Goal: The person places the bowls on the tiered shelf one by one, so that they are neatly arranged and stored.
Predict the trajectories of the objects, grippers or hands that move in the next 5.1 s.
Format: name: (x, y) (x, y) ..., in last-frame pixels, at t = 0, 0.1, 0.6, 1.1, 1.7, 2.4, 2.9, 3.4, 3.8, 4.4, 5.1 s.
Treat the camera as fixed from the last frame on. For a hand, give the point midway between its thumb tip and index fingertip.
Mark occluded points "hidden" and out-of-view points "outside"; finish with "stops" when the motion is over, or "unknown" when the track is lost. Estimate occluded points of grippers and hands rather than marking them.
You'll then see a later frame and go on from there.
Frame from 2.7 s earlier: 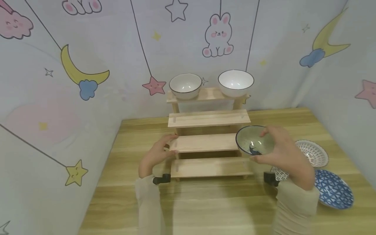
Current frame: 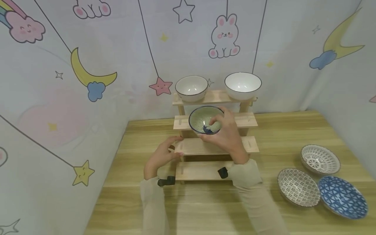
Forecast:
green bowl with blue motif: (206, 121) (205, 121) (198, 119) (195, 118) stops
right hand: (202, 131) (201, 131) (195, 129) (191, 128) (188, 125) (199, 119) (215, 114) (234, 113) (243, 114) (257, 118) (276, 120)

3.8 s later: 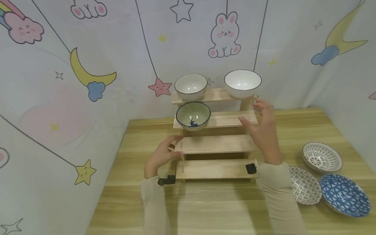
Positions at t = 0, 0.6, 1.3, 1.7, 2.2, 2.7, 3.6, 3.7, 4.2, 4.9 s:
white bowl with radial pattern: (322, 159) (322, 159) (322, 159) (322, 159) (322, 159) (322, 159) (321, 158) (321, 157) (320, 158) (312, 157)
right hand: (243, 113) (258, 116) (277, 119) (289, 122) (298, 132) (303, 140) (312, 152) (312, 152) (308, 153) (300, 152)

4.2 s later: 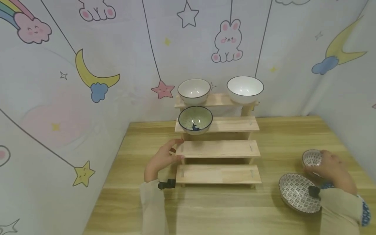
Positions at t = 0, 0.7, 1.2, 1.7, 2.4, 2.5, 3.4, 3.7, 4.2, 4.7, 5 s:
white bowl with radial pattern: (321, 164) (313, 163) (311, 161) (310, 158) (305, 153) (304, 153) (304, 146) (303, 144) (298, 142) (294, 144) (294, 142)
right hand: (308, 159) (301, 158) (300, 157) (300, 153) (295, 150) (295, 150) (292, 145) (292, 143) (287, 141) stops

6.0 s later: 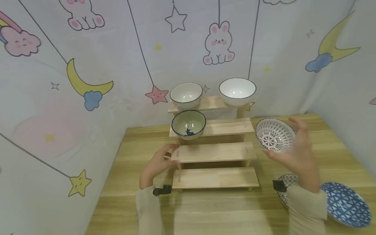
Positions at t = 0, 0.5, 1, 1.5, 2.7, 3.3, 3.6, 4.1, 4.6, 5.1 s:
white bowl with radial pattern: (276, 136) (262, 133) (255, 130) (247, 130) (243, 125) (241, 123) stops
right hand: (272, 135) (258, 132) (250, 133) (243, 134) (245, 129) (246, 126) (247, 126) (247, 130) (256, 136) (270, 149)

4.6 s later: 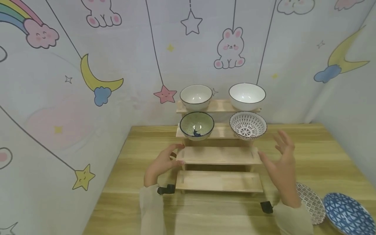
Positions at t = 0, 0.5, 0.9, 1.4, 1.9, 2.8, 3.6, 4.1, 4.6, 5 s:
gray lattice-patterned shallow bowl: (304, 203) (304, 203) (304, 203) (304, 203) (303, 202) (301, 201) (298, 202) (295, 203) (292, 201) (292, 193)
right hand: (265, 141) (277, 154) (282, 162) (287, 179) (288, 194) (294, 200) (289, 199) (286, 201) (284, 199) (285, 193)

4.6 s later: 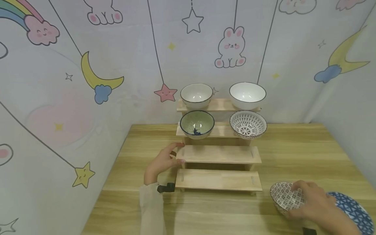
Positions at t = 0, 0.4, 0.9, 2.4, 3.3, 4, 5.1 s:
gray lattice-patterned shallow bowl: (291, 200) (291, 192) (285, 183) (274, 171) (258, 168) (246, 165) (222, 162)
right hand: (283, 198) (284, 192) (279, 184) (271, 177) (255, 175) (245, 173) (221, 169)

